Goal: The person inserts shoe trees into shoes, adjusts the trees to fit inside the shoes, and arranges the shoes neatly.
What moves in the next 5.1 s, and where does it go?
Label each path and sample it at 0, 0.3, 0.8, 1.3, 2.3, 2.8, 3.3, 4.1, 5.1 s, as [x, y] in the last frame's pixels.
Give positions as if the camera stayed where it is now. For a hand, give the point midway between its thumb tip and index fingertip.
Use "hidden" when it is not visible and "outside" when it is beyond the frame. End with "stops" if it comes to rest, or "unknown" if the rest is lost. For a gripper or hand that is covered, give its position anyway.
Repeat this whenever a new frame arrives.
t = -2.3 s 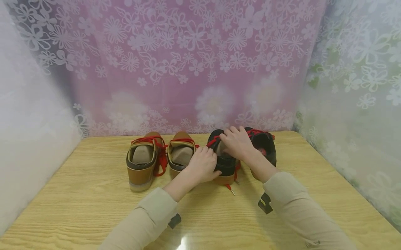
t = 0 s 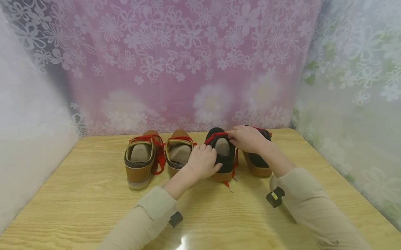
beige shoe tree: [276, 189] [276, 189] [276, 189] [276, 189] [276, 189] [293, 192] [288, 191] [288, 191] [291, 179]
left hand: [220, 161] [224, 162] [236, 166] [249, 164] [264, 160] [263, 156] [265, 156] stops
right hand: [234, 142] [239, 142] [256, 141] [273, 143] [288, 175] [288, 189] [290, 199] [292, 203] [304, 191]

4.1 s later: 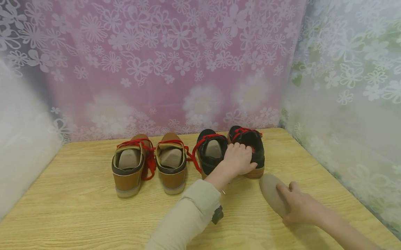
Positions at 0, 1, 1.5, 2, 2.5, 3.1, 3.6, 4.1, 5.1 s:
beige shoe tree: [279, 196] [282, 185] [288, 176] [290, 168] [292, 157] [289, 148] [288, 143] [277, 142] [264, 140]
right hand: [283, 203] [294, 190] [300, 179] [301, 169] [302, 158] [300, 147] [301, 143] [288, 140] [272, 137]

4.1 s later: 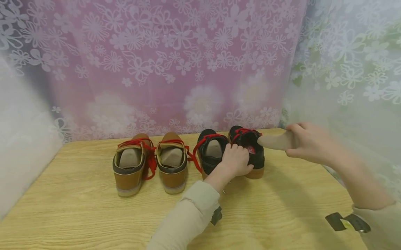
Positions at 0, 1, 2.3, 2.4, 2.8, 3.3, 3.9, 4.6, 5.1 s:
beige shoe tree: [278, 141] [266, 140] [255, 138] [254, 138] [252, 138] [251, 137] [249, 137] [248, 138] [247, 139]
right hand: [289, 140] [273, 137] [261, 134] [260, 134] [258, 134] [256, 133] [255, 133] [252, 135] [250, 136]

